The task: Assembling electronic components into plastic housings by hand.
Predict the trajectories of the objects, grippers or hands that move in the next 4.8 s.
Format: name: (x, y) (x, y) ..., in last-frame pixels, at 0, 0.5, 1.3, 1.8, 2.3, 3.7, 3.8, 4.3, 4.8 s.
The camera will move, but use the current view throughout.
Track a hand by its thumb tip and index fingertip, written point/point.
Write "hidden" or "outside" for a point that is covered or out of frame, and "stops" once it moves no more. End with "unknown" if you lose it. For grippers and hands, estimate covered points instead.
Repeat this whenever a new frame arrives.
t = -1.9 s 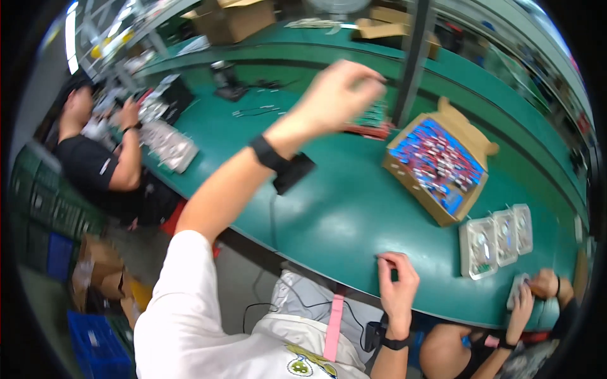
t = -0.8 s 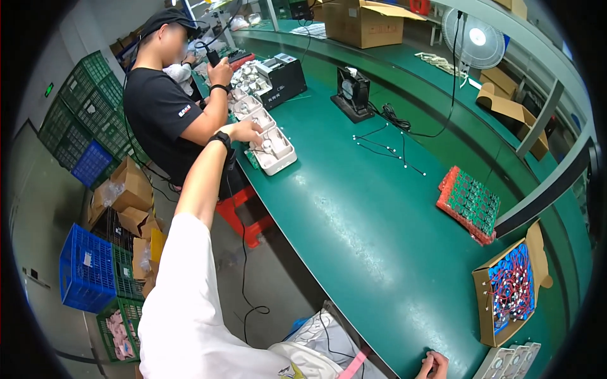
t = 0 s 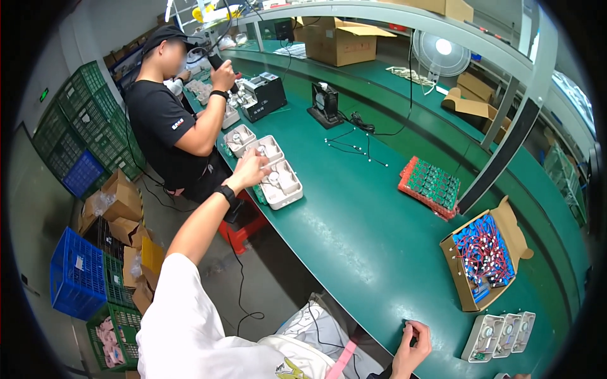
white plastic housing with speaker: (281, 186) (344, 243) (391, 300) (411, 322) (418, 338) stops
white plastic housing with speaker: (264, 153) (331, 189) (432, 285) stops
white plastic housing with speaker: (239, 139) (239, 139) (241, 140) (267, 157) (380, 254) stops
small green circuit board: (259, 194) (322, 254) hidden hidden hidden (395, 309) (396, 312) (400, 321) (407, 324)
small green circuit board: hidden hidden hidden hidden (359, 237) hidden hidden (371, 232) (371, 232)
left hand: (269, 172)/(267, 167) (333, 222)/(334, 215) (247, 154)/(245, 148) (260, 169)/(258, 162) (345, 268)/(349, 266) (393, 318)/(398, 306) (392, 321)/(397, 309) (397, 328)/(405, 315) (400, 329)/(411, 318)
right hand: (411, 327)/(412, 323) (395, 324)/(408, 311) (371, 302)/(406, 276) (383, 313)/(413, 298) (391, 322)/(425, 310) (451, 334)/(450, 325) (453, 333)/(452, 323) (418, 331)/(418, 330) (415, 330)/(415, 330)

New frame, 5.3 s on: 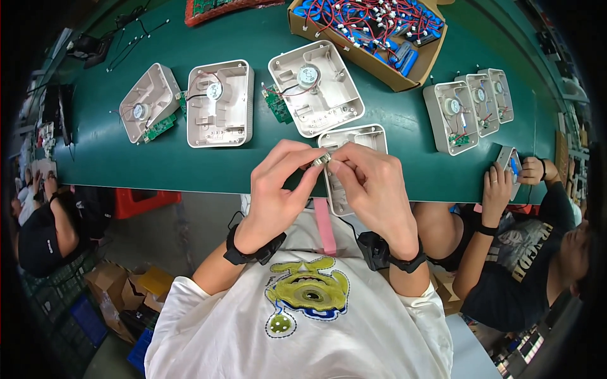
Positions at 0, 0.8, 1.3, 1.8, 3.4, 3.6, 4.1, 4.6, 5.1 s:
blue battery with red leads: hidden hidden (399, 55) (427, 69) hidden hidden (381, 164) (380, 149) (379, 153)
small green circuit board: (322, 160) (309, 155) (314, 151) (314, 155) (331, 161) (327, 161) (321, 162) (335, 162) (353, 203)
left hand: (315, 167)/(321, 152) (312, 163)/(314, 145) (315, 160)/(316, 143) (315, 164)/(316, 147) (331, 165)/(335, 147) (328, 166)/(334, 146) (332, 161)/(340, 144) (338, 166)/(335, 154) (335, 186)/(330, 184)
right hand: (337, 163)/(337, 162) (349, 145)/(351, 134) (400, 56)/(404, 45) (450, 72)/(441, 66) (347, 167)/(352, 164) (347, 165)/(349, 163) (380, 169)/(382, 148) (383, 159)/(385, 136) (377, 161)/(383, 143)

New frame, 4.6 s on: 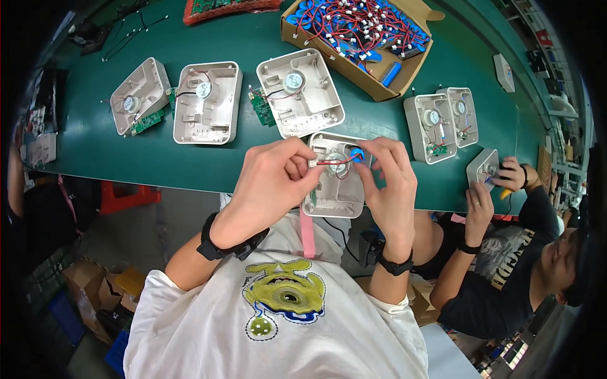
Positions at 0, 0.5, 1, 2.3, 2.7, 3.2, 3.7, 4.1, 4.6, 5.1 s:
white plastic housing with speaker: (336, 176) (332, 176) (337, 170) (415, 129) (423, 127) stops
white plastic housing with speaker: (300, 93) (300, 93) (300, 93) (303, 140) (314, 147) (336, 168) stops
blue battery with red leads: (357, 154) (355, 159) (362, 163) (430, 118) (442, 119) (442, 119) (442, 119) (442, 119) hidden hidden
small green circuit board: (312, 165) (325, 205) (331, 202) (415, 155) (426, 149) stops
small green circuit board: (262, 109) (262, 109) (262, 109) (260, 141) (271, 146) (279, 147) (300, 144) (302, 149) (313, 155) (313, 154)
left hand: (315, 171)/(314, 159) (312, 191)/(307, 188) (296, 218)/(311, 200) (276, 188)/(274, 180) (278, 197)/(281, 184) (282, 157)/(281, 141) (301, 152)/(300, 141) (304, 158)/(303, 146) (311, 162)/(311, 146) (311, 161)/(312, 145)
right hand: (360, 167)/(362, 144) (354, 168)/(361, 151) (320, 213)/(356, 170) (404, 156)/(429, 138) (299, 176)/(295, 159) (340, 149)/(337, 145) (365, 163)/(361, 155) (367, 161)/(365, 160) (328, 156)/(330, 159) (326, 153)/(330, 155)

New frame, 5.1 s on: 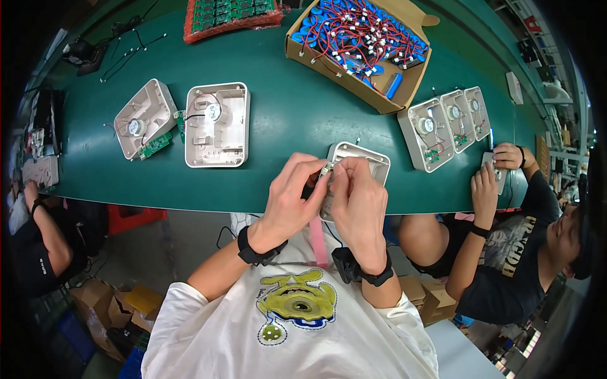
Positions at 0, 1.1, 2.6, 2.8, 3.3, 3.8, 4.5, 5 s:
right hand: (339, 168)/(342, 169) (389, 108)/(392, 106) (399, 162)/(398, 155) (359, 174)/(363, 170) (340, 177)/(344, 175) (342, 181)/(346, 178) (341, 178)/(342, 178) (341, 175)/(347, 173)

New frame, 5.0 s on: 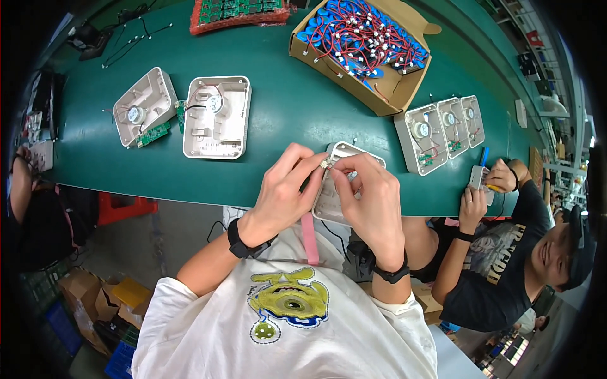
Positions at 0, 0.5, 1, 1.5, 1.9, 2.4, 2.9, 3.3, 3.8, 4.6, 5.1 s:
blue battery with red leads: (373, 160) (375, 161) (368, 163) (366, 168) (364, 172) (362, 178) (356, 179) (357, 173) (360, 168) (363, 163) (372, 157)
small green circuit board: (326, 163) (332, 165) (322, 162) (326, 164) (328, 168) (329, 161) (341, 147) (340, 161) (338, 167) (342, 180) (344, 188)
left hand: (317, 171)/(326, 155) (321, 171)/(329, 157) (315, 168)/(321, 153) (314, 170)/(322, 156) (319, 174)/(326, 158) (318, 166)/(326, 151) (328, 152)/(336, 140) (332, 166)/(335, 152) (335, 171)/(334, 160) (354, 167)/(355, 160) (339, 162)/(344, 155)
right hand: (337, 172)/(342, 170) (335, 172)/(337, 168) (372, 169)/(375, 151) (338, 171)/(338, 165) (344, 172)/(342, 169) (370, 177)/(375, 153) (360, 188)/(369, 171) (353, 186)/(367, 172) (360, 182)/(370, 170) (362, 179)/(371, 166) (367, 170)/(379, 156)

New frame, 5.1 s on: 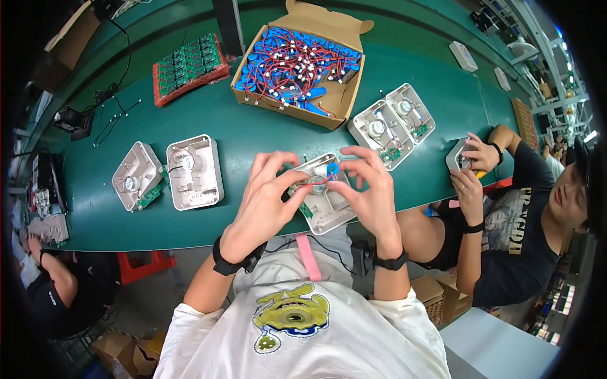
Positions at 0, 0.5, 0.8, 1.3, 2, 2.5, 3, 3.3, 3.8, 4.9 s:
white plastic housing with speaker: (324, 193) (317, 192) (312, 189) (305, 191) (352, 172) (379, 137) stops
white plastic housing with speaker: (194, 172) (194, 172) (194, 172) (194, 172) (194, 172) (193, 172) (260, 192) (262, 196) stops
blue battery with red leads: (332, 171) (324, 169) (331, 168) (323, 177) (355, 151) (384, 119) (381, 115) stops
small green circuit board: (304, 208) (291, 196) (296, 202) (293, 215) hidden hidden (393, 153) stops
small green circuit board: (165, 175) (165, 175) (165, 175) (165, 175) (164, 176) (163, 177) (225, 190) (232, 186) (248, 187) (252, 195)
left hand: (303, 185)/(306, 178) (305, 163)/(306, 156) (303, 175)/(301, 167) (287, 218)/(287, 198) (328, 219)/(335, 186) (215, 213)/(209, 200) (276, 238)/(279, 226) (242, 213)/(242, 197) (252, 196)/(250, 181) (260, 202)/(258, 188)
right hand: (335, 184)/(341, 168) (328, 179)/(329, 160) (326, 182)/(332, 163) (325, 189)/(333, 173) (336, 206)/(358, 180) (377, 162)/(398, 141) (267, 187)/(256, 171) (271, 185)/(262, 179) (291, 175)/(283, 174) (274, 199)/(274, 197)

